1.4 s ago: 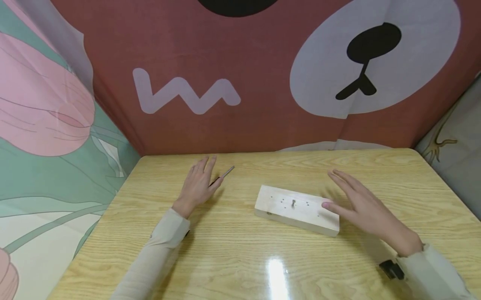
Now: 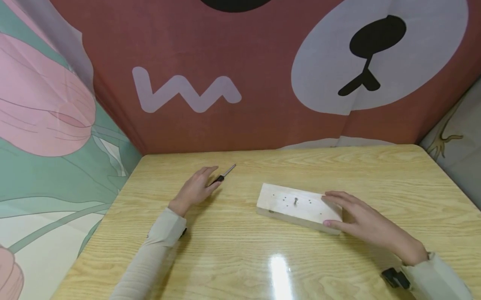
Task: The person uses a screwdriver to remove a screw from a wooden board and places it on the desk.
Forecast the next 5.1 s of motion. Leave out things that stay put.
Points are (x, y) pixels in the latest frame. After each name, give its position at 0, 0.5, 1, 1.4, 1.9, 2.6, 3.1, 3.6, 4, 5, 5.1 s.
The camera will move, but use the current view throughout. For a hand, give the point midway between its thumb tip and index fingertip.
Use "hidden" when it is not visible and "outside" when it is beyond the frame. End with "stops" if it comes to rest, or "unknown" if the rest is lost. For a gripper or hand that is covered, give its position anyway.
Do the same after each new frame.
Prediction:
black-handled screwdriver: (221, 178) (221, 178) (221, 178) (221, 178) (222, 178) (224, 179) (229, 174) (233, 173) (237, 173) (251, 177) (252, 177)
left hand: (221, 175) (221, 179) (220, 184) (219, 184) (217, 183) (218, 182) (223, 179) (227, 177) (231, 178) (241, 179) (242, 179)

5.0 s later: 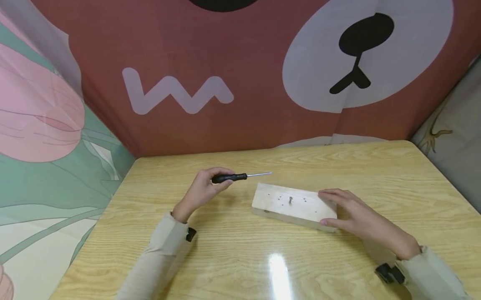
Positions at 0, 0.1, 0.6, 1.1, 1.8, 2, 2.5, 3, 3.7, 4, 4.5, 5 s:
black-handled screwdriver: (242, 177) (242, 177) (246, 178) (250, 178) (255, 176) (257, 176) (264, 174) (272, 171) (285, 174) (286, 175) (293, 175) (292, 176)
left hand: (236, 179) (236, 180) (240, 179) (244, 179) (250, 174) (252, 173) (261, 170) (272, 165) (289, 165) (292, 167) (302, 169) (301, 169)

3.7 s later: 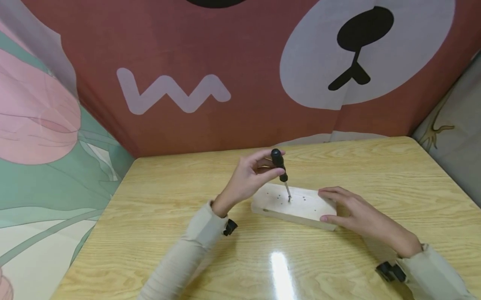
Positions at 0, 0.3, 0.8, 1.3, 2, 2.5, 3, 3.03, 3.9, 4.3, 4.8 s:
black-handled screwdriver: (283, 173) (285, 174) (291, 174) stops
left hand: (287, 164) (290, 166) (301, 168) stops

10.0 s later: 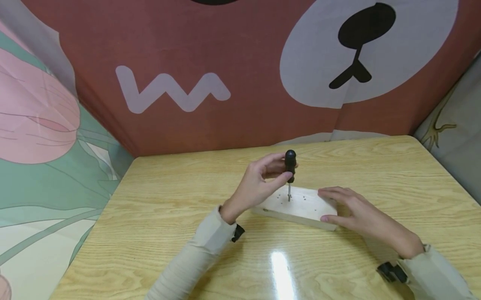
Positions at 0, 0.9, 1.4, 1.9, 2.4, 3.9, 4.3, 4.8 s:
black-handled screwdriver: (290, 174) (288, 173) (286, 174) (288, 174) (287, 174) (273, 171) (266, 170) (259, 167)
left hand: (295, 166) (293, 167) (290, 164) (293, 167) (294, 167) (273, 165) (264, 166) (254, 167)
right hand: (321, 206) (321, 206) (321, 206) (321, 206) (322, 206) (318, 203) (307, 198) (294, 197)

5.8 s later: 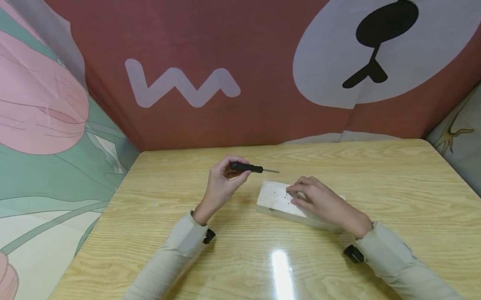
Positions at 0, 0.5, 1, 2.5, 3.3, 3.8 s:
black-handled screwdriver: (255, 168) (255, 169) (255, 171) (244, 163) (237, 167) (235, 169)
left hand: (251, 168) (251, 169) (250, 172) (239, 167) (234, 168) (231, 169)
right hand: (291, 197) (292, 201) (296, 200) (332, 188) (344, 180) (347, 179)

